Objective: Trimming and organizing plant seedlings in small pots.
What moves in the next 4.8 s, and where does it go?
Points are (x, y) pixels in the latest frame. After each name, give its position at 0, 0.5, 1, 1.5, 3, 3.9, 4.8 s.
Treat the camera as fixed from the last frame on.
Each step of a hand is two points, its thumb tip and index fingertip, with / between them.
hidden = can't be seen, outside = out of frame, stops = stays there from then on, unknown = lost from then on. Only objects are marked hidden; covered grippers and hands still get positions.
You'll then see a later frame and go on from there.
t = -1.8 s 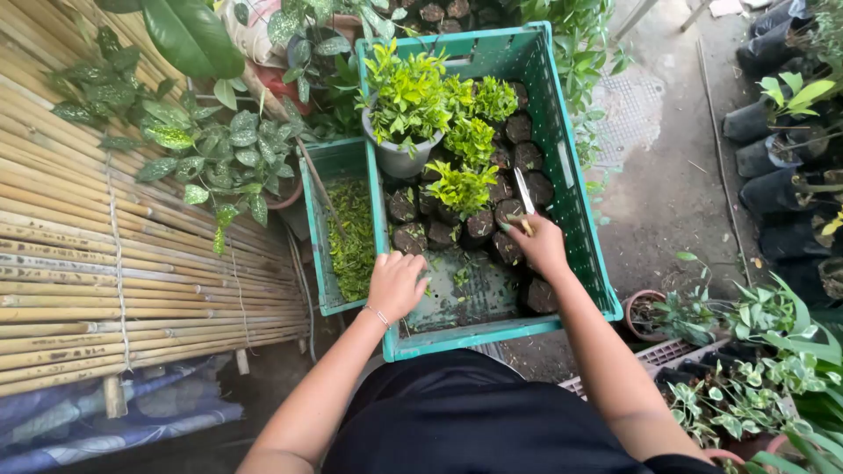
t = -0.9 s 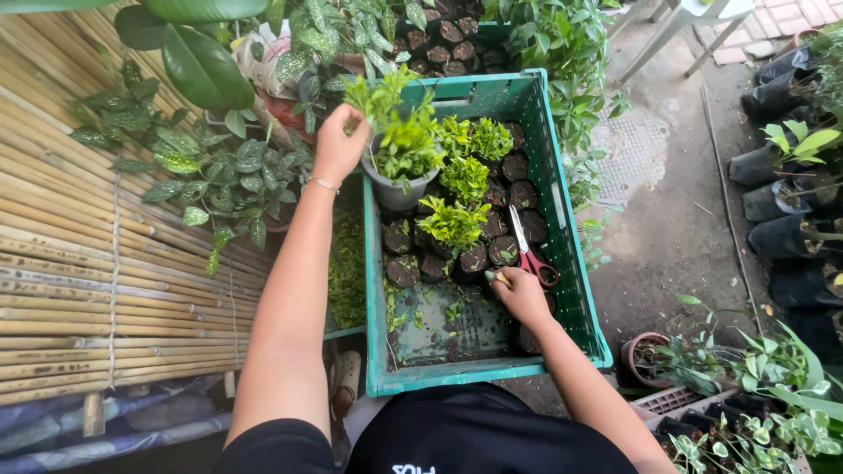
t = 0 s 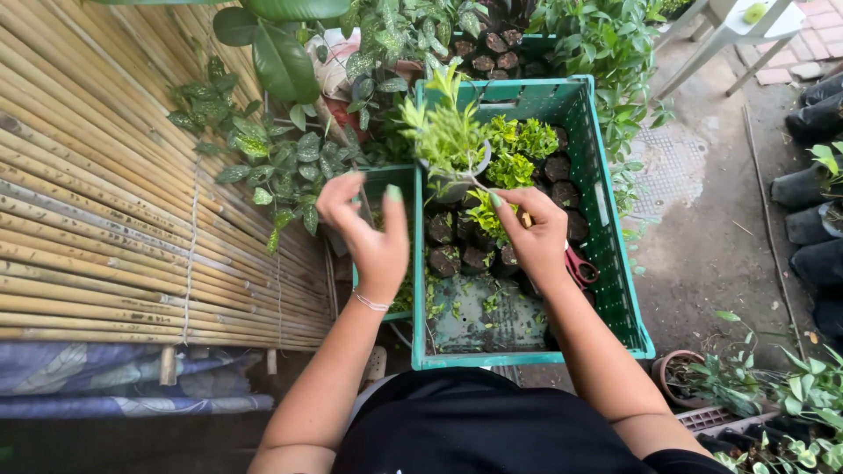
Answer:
leafy green plant cutting: (445, 134) (443, 266) (474, 279) (466, 286) (453, 285) (371, 295) (366, 295)
small knife with yellowish handle: (524, 217) (513, 224) (506, 244) (503, 249) (497, 246) hidden (404, 252)
left hand: (381, 188)/(353, 174) (454, 241)/(451, 221) (455, 240)/(453, 241) (456, 243)/(454, 256) (457, 254)/(454, 261) (378, 265)/(381, 264) (365, 262)/(358, 258)
right hand: (501, 198)/(500, 190) (487, 213)/(480, 215) (473, 245)/(466, 242) (469, 257)/(470, 253) (467, 242)/(470, 228) (388, 235)/(387, 239) (376, 262)/(374, 258)

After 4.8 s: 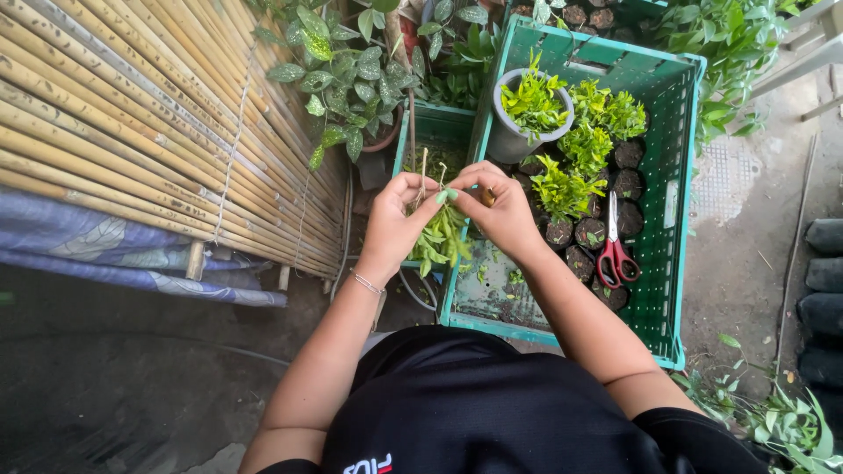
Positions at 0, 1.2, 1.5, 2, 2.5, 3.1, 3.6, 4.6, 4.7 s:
small knife with yellowish handle: (486, 196) (468, 179) (458, 188) (456, 186) (463, 190) (456, 167) (471, 165) (454, 189) (457, 180)
right hand: (453, 199)/(451, 193) (469, 188)/(454, 183) (462, 192)/(450, 199) (458, 175)/(450, 188) (468, 178)/(463, 187) (461, 169)/(456, 175) (455, 175)/(455, 174) (460, 187)/(454, 196) (464, 179)/(460, 190)

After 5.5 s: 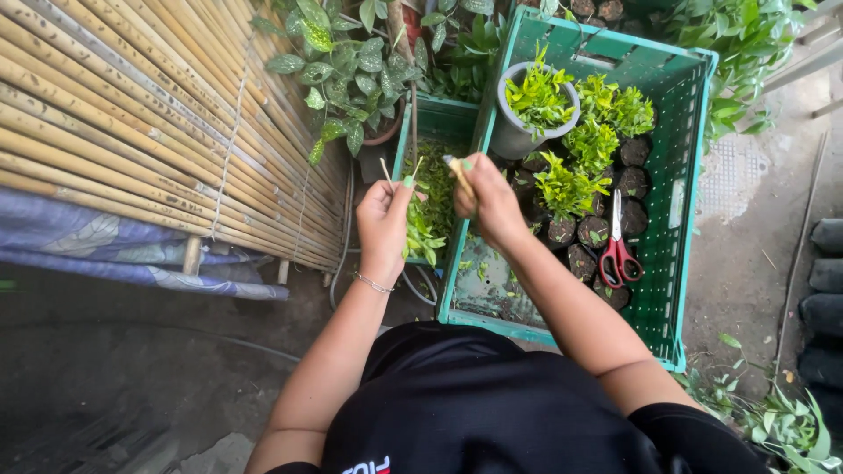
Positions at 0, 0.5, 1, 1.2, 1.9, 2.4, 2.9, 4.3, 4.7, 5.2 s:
leafy green plant cutting: (420, 226) (430, 227) (436, 237) (431, 234) (429, 241) (429, 243) (427, 240) (482, 253) (495, 255) (506, 279)
small knife with yellowish handle: (458, 172) (441, 191) (460, 155) (456, 179) (466, 163) (451, 197) (448, 179) (513, 227) (529, 244) (552, 189)
small thin-stemmed green sprig: hidden hidden hidden hidden hidden hidden hidden hidden (511, 240) (545, 187)
left hand: (408, 184)/(409, 191) (421, 186)/(423, 189) (427, 192)/(429, 199) (417, 190)/(427, 192) (423, 194)/(430, 198) (424, 191)/(426, 200) (422, 192)/(420, 202) (488, 218)/(489, 215) (496, 224)/(493, 223) (514, 238)/(520, 240)
right hand: (471, 162)/(463, 173) (449, 182)/(445, 195) (472, 154)/(468, 163) (468, 171)/(463, 181) (477, 154)/(476, 166) (459, 186)/(457, 194) (453, 168)/(447, 180) (497, 228)/(500, 210) (506, 247)/(514, 224) (552, 193)/(552, 188)

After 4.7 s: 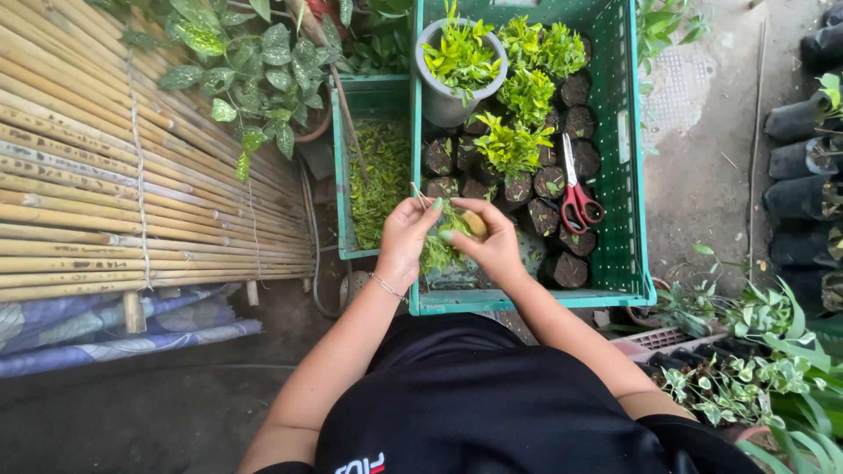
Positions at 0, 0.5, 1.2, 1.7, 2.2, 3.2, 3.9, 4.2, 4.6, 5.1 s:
leafy green plant cutting: (443, 240) (463, 258) (459, 259) (457, 260) (458, 260) (411, 254) (381, 248) (381, 255) (378, 239) (374, 232)
small knife with yellowish handle: (473, 222) (489, 156) hidden hidden hidden (424, 184) (374, 190) (381, 160) (368, 191) (367, 199)
small thin-stemmed green sprig: (456, 221) (481, 155) (486, 129) (483, 121) (486, 119) hidden hidden hidden hidden hidden
left hand: (438, 207)/(436, 206) (462, 215)/(469, 215) (466, 220)/(462, 224) (464, 221)/(460, 226) (464, 222)/(459, 225) (401, 198)/(412, 207) (363, 199)/(365, 201) (367, 213)/(372, 218) (362, 204)/(369, 204) (360, 207)/(360, 204)
right hand: (451, 230)/(454, 205) (489, 160)/(489, 154) (501, 146)/(498, 149) (491, 150)/(494, 154) (493, 149)/(494, 154) (435, 179)/(426, 196) (381, 191)/(380, 203) (391, 165)/(388, 174) (380, 193)/(378, 205) (376, 199)/(375, 211)

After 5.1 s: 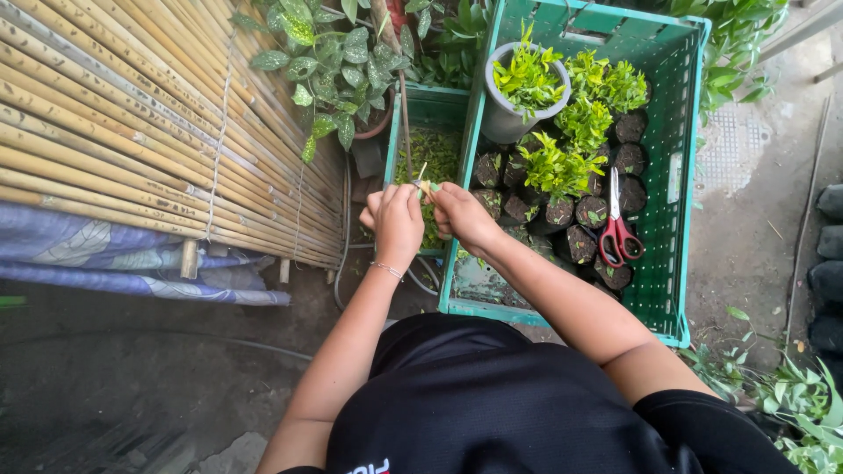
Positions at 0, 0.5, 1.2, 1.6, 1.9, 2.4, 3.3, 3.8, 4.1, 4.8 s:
leafy green plant cutting: (425, 221) (418, 215) (419, 215) (417, 217) (419, 220) (421, 230) (423, 239) (419, 228) (420, 237) (426, 232)
small knife with yellowish handle: (425, 188) (415, 180) (422, 174) (419, 183) (440, 151) (420, 193) (440, 139) (420, 191) (421, 188) (421, 175)
left hand: (417, 195)/(417, 192) (406, 195)/(407, 198) (407, 196)/(408, 182) (411, 197)/(408, 191) (419, 203)/(416, 201) (416, 201)/(412, 201) (425, 212)/(424, 214) (414, 198)/(408, 201) (417, 199)/(407, 198) (417, 193)/(407, 190)
right hand: (434, 190)/(431, 201) (424, 180)/(419, 191) (434, 181)/(431, 191) (429, 188)/(427, 199) (446, 158)/(442, 168) (429, 193)/(428, 207) (448, 144)/(443, 155) (429, 193)/(426, 206) (429, 191)/(429, 203) (431, 175)/(427, 187)

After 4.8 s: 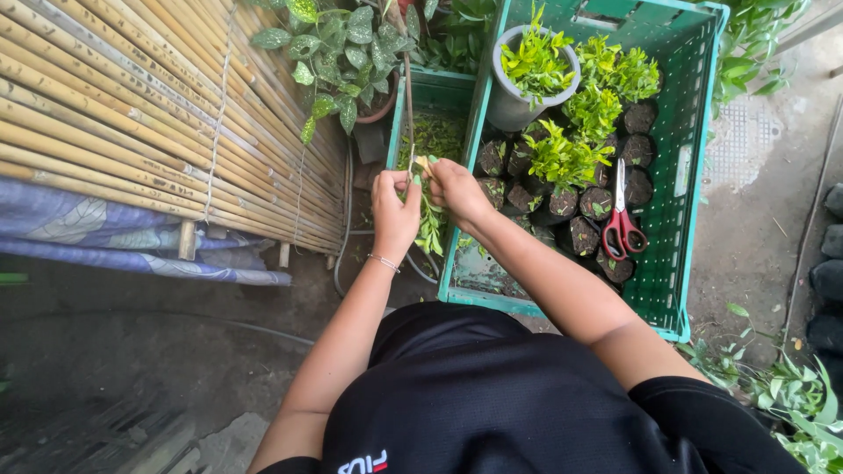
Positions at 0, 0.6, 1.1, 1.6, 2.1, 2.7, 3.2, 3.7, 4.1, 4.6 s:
leafy green plant cutting: (427, 221) (415, 224) (451, 196) (560, 198) (591, 167) (563, 163) (552, 167) (545, 163) stops
small knife with yellowish handle: (423, 163) (444, 131) (533, 204) (571, 224) hidden hidden hidden hidden hidden hidden
left hand: (418, 182)/(409, 178) (404, 189)/(393, 184) (440, 179)/(439, 172) (516, 215)/(519, 208) (522, 220)/(525, 201) (519, 217)/(521, 211) stops
right hand: (434, 164)/(429, 176) (449, 139)/(443, 146) (502, 186)/(505, 181) (543, 207)/(537, 207) (591, 187)/(591, 176) (565, 193)/(567, 175) (559, 193)/(558, 184) (550, 188)/(550, 186) (548, 189)/(547, 185) (552, 191)/(555, 182)

